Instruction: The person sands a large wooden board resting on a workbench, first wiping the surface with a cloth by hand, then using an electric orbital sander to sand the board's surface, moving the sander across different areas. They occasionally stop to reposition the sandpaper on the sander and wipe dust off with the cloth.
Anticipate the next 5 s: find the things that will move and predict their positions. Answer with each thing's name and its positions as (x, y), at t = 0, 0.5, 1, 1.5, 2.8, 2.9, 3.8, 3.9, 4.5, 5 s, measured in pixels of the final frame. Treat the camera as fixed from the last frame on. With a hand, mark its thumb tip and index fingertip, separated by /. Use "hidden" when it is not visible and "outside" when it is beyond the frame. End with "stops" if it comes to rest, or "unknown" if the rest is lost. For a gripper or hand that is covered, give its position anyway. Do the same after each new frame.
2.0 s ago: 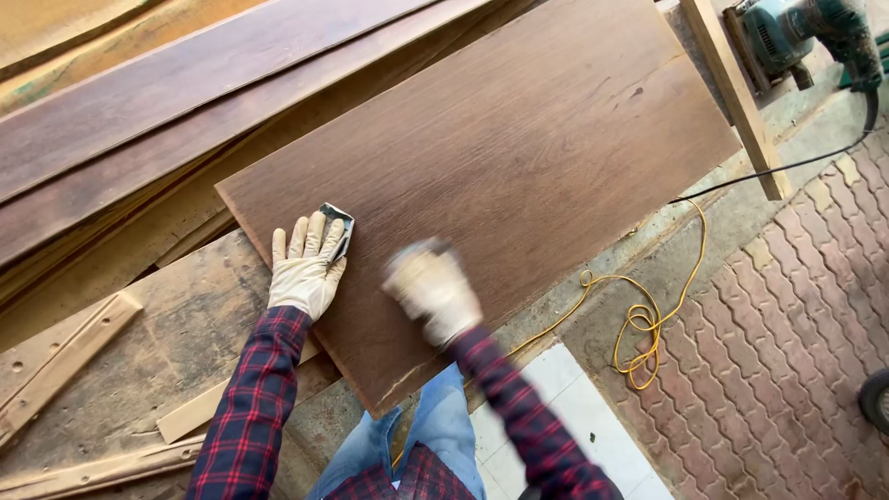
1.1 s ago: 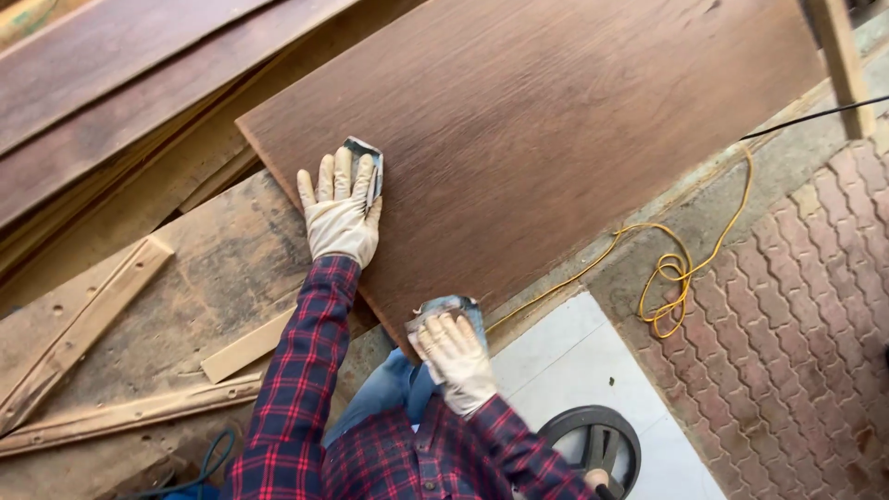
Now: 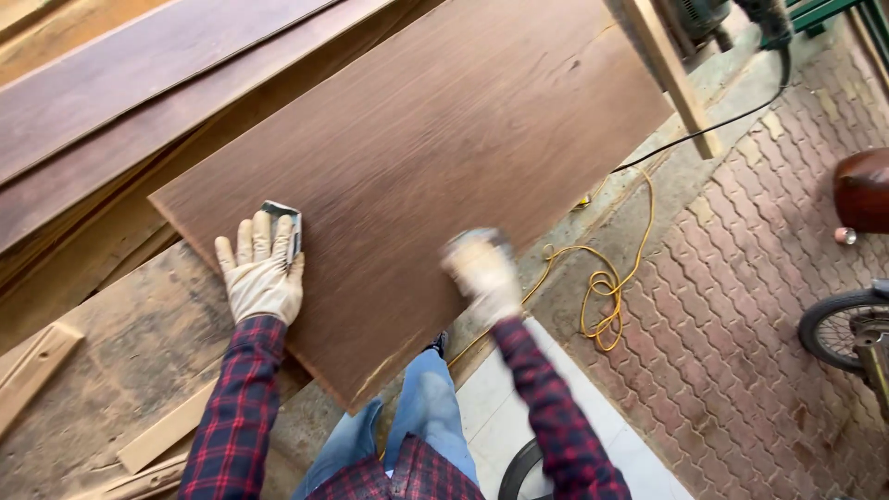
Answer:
folded blue sandpaper piece: (283, 229) (310, 227) (314, 215) (320, 209) (320, 211) (320, 214) (342, 213) (336, 209) (314, 206) (313, 209)
worn blue and brown sandpaper sheet: (475, 251) (520, 188) (527, 171) (458, 199) (503, 69) (552, 37) (407, 250) (445, 199) (506, 186) (460, 213)
left hand: (301, 255)/(286, 217) (336, 245)/(310, 212) (341, 239)/(316, 205) (345, 232)/(321, 197) (346, 234)/(319, 199) (346, 234)/(319, 200) (363, 236)/(337, 201) (358, 236)/(333, 201) (338, 231)/(312, 196) (338, 234)/(310, 200)
right hand: (450, 285)/(436, 268) (498, 218)/(489, 205) (513, 197)/(506, 183) (469, 187)/(463, 172) (482, 113)/(467, 101) (517, 88)/(496, 68) (416, 264)/(399, 252) (447, 232)/(429, 216) (494, 214)/(487, 199) (459, 243)/(450, 231)

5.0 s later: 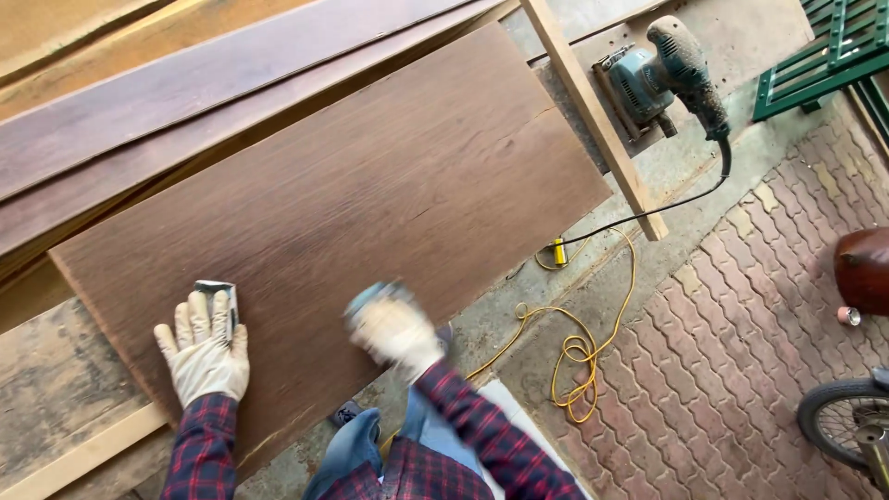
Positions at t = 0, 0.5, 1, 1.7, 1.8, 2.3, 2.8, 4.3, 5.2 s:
folded blue sandpaper piece: (218, 304) (387, 252) (401, 241) (403, 230) (423, 233) (589, 195) (622, 202) (451, 210) (452, 206)
worn blue and brown sandpaper sheet: (378, 307) (487, 255) (495, 235) (581, 118) (587, 134) (679, 173) (701, 216) (580, 165) (552, 142)
left hand: (241, 329)/(217, 295) (396, 277)/(372, 245) (419, 259)/(400, 228) (422, 250)/(405, 219) (437, 254)/(426, 222) (577, 214)/(594, 184) (608, 216)/(631, 193) (457, 236)/(451, 201) (458, 234)/(454, 200)
right hand: (374, 338)/(364, 325) (502, 247)/(494, 231) (504, 239)/(494, 227) (564, 147)/(547, 133) (576, 158)/(567, 141) (678, 189)/(678, 174) (719, 224)/(706, 220) (575, 179)/(558, 166) (548, 163)/(546, 134)

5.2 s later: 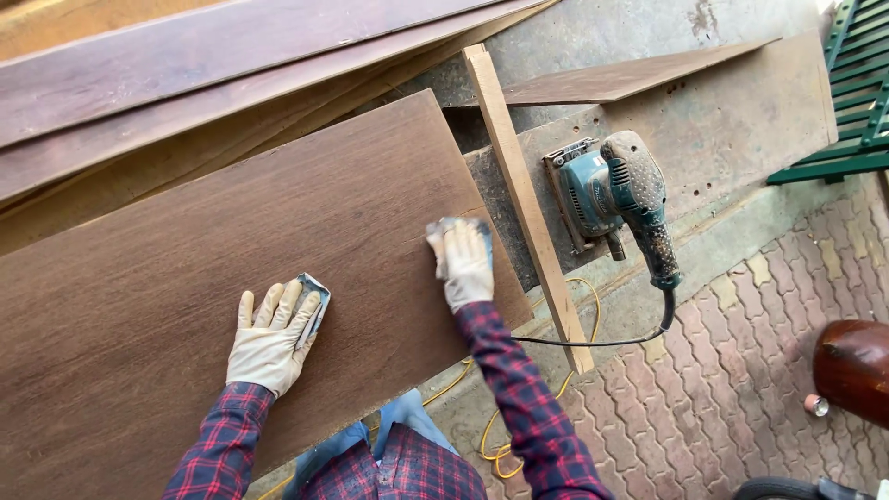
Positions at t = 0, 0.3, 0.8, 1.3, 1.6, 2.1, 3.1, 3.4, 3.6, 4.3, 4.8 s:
folded blue sandpaper piece: (313, 301) (315, 300) (312, 298) (316, 294) (307, 293) (236, 357) (439, 318) (432, 285) (419, 290) hidden hidden
worn blue and brown sandpaper sheet: (460, 240) (502, 288) (423, 286) (360, 344) (483, 260) (467, 322) (456, 297) (437, 283) (424, 286) (540, 228) (535, 209)
teal electric orbital sander: (610, 189) (610, 189) (610, 189) (610, 189) (610, 189) (610, 189) (610, 189) (610, 189) (561, 206) (471, 231) (449, 193)
left hand: (311, 336)/(315, 295) (312, 334)/(317, 292) (313, 330)/(318, 287) (317, 327)/(316, 288) (313, 324)/(308, 286) (250, 382)/(238, 346) (473, 335)/(441, 288) (437, 305)/(432, 288) (419, 300)/(423, 288) (498, 262)/(516, 226) (521, 209)/(525, 199)
right hand: (453, 261)/(453, 232) (487, 301)/(486, 269) (416, 297)/(410, 277) (361, 361)/(344, 335) (443, 284)/(433, 271) (437, 335)/(427, 323) (492, 333)/(446, 297) (510, 284)/(512, 260) (571, 236)/(597, 205) (505, 276)/(512, 250) (487, 235)/(483, 217)

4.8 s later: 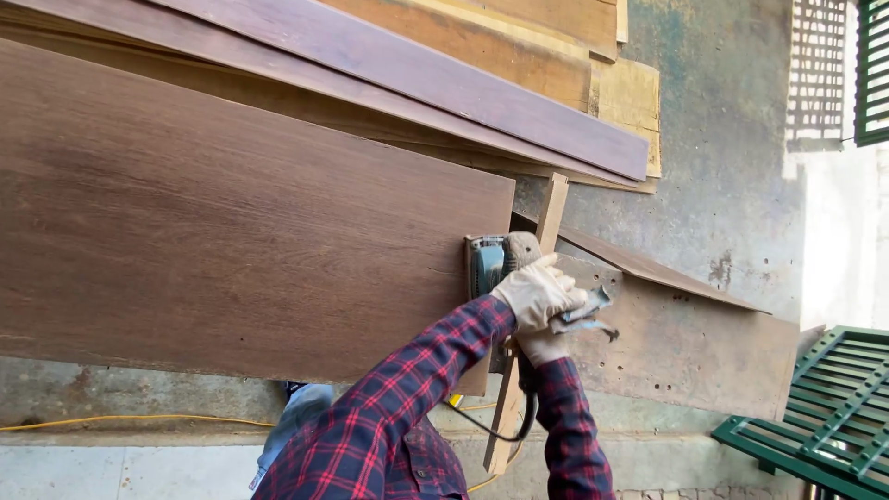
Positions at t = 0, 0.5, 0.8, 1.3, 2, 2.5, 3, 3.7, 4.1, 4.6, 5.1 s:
folded blue sandpaper piece: hidden (355, 256) (347, 278) (352, 277) (354, 261) (352, 260) (345, 262) (349, 282) (341, 289) (341, 289) (395, 310)
worn blue and brown sandpaper sheet: (583, 311) (357, 256) (350, 278) (354, 277) (357, 261) (354, 262) (347, 264) (352, 282) (345, 290) (345, 290) (331, 279)
teal electric orbital sander: (506, 271) (534, 195) (536, 188) (520, 270) (534, 349) (558, 382) (577, 416) (531, 381) (530, 380) (569, 414) (601, 481)
left hand: (572, 306)/(579, 299) (348, 265)/(353, 231) (342, 306)/(340, 266) (347, 304)/(343, 264) (354, 289)/(351, 249) (355, 288)/(346, 251) (349, 293)/(342, 253) (379, 363)/(376, 286) (432, 391)/(435, 381) (433, 455)/(438, 451) (398, 337)/(403, 278)
right hand: (515, 322)/(519, 306) (522, 221)/(535, 215) (524, 212)/(534, 211) (516, 301)/(528, 294) (526, 383)/(540, 379) (562, 433)/(552, 415) (571, 479)/(548, 452) (527, 441)/(521, 414) (521, 447)/(520, 417) (546, 475)/(539, 450) outside

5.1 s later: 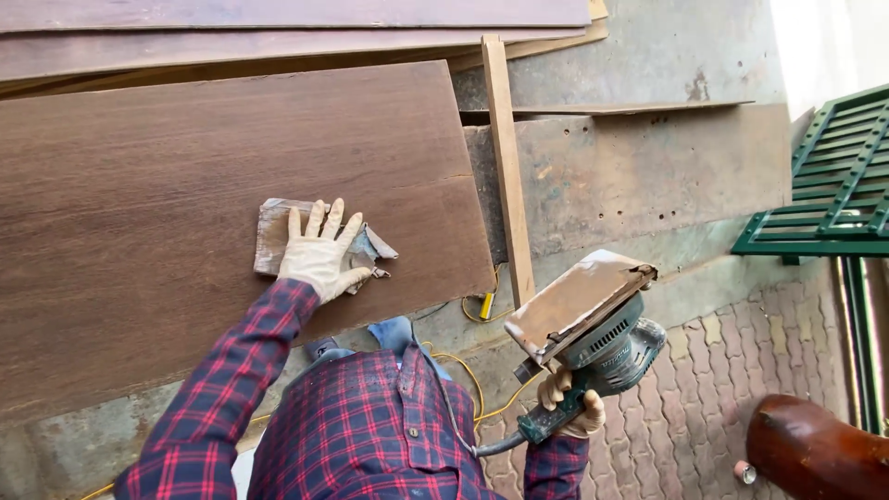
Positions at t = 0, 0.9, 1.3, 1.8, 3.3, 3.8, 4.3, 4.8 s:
folded blue sandpaper piece: (364, 247) (368, 248) (304, 209) (260, 238) (261, 246) (260, 247) (262, 245) (267, 245)
worn blue and brown sandpaper sheet: (288, 236) (296, 239) (327, 232) (314, 241) stops
teal electric orbital sander: (600, 337) (573, 318) (577, 309) (537, 284) (385, 70) (389, 77) (408, 138) (278, 95)
left hand: (374, 271)/(360, 212) (358, 277)/(356, 243) (308, 228)/(310, 200) (314, 288)/(307, 224) (317, 276)/(308, 234) (315, 277)/(306, 231) (314, 276)/(308, 230) (305, 273)/(300, 231)
right hand: (596, 395)/(569, 372) (577, 378)/(549, 358) (582, 369)/(553, 349) (555, 335)/(540, 322) (395, 109)/(405, 91) (396, 117)/(408, 104) (422, 179)/(431, 157) (298, 131)/(312, 110)

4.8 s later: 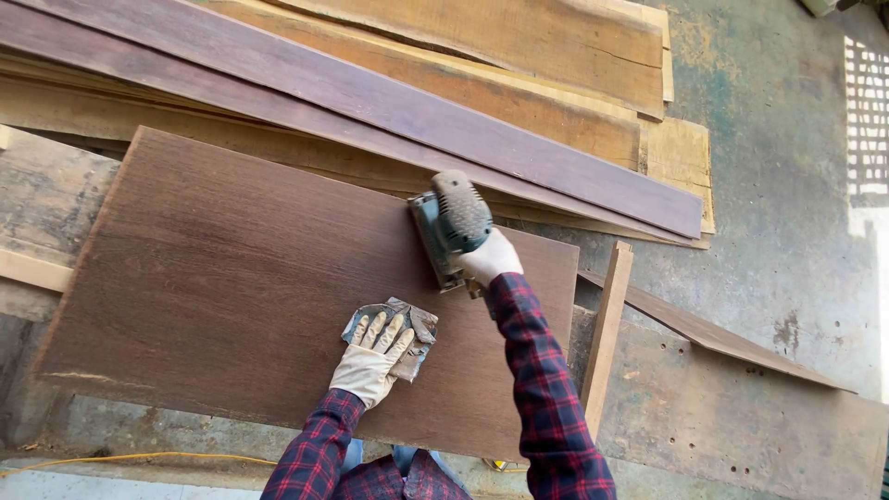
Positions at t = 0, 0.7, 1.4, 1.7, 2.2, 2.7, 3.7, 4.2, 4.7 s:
worn blue and brown sandpaper sheet: (410, 337) (398, 330) (431, 258) (543, 289) (612, 280) (555, 246) (481, 236) (586, 286) (525, 277)
teal electric orbital sander: (450, 225) (554, 285) (401, 290) (499, 296) (561, 280) (507, 264) (438, 258) (527, 293) (466, 287)
left hand: (390, 365)/(403, 326) (386, 360)/(399, 322) (428, 276)/(446, 251) (540, 307)/(551, 287) (611, 292)/(612, 287) (557, 253)/(556, 249) (486, 237)/(475, 247) (582, 293)/(569, 295) (524, 284)/(514, 286)
right hand: (455, 258)/(468, 243) (549, 315)/(556, 313) (398, 318)/(421, 330) (508, 340)/(514, 348) (569, 327)/(579, 334) (537, 307)/(548, 305) (481, 303)/(489, 292) (575, 348)/(580, 333) (519, 340)/(526, 323)

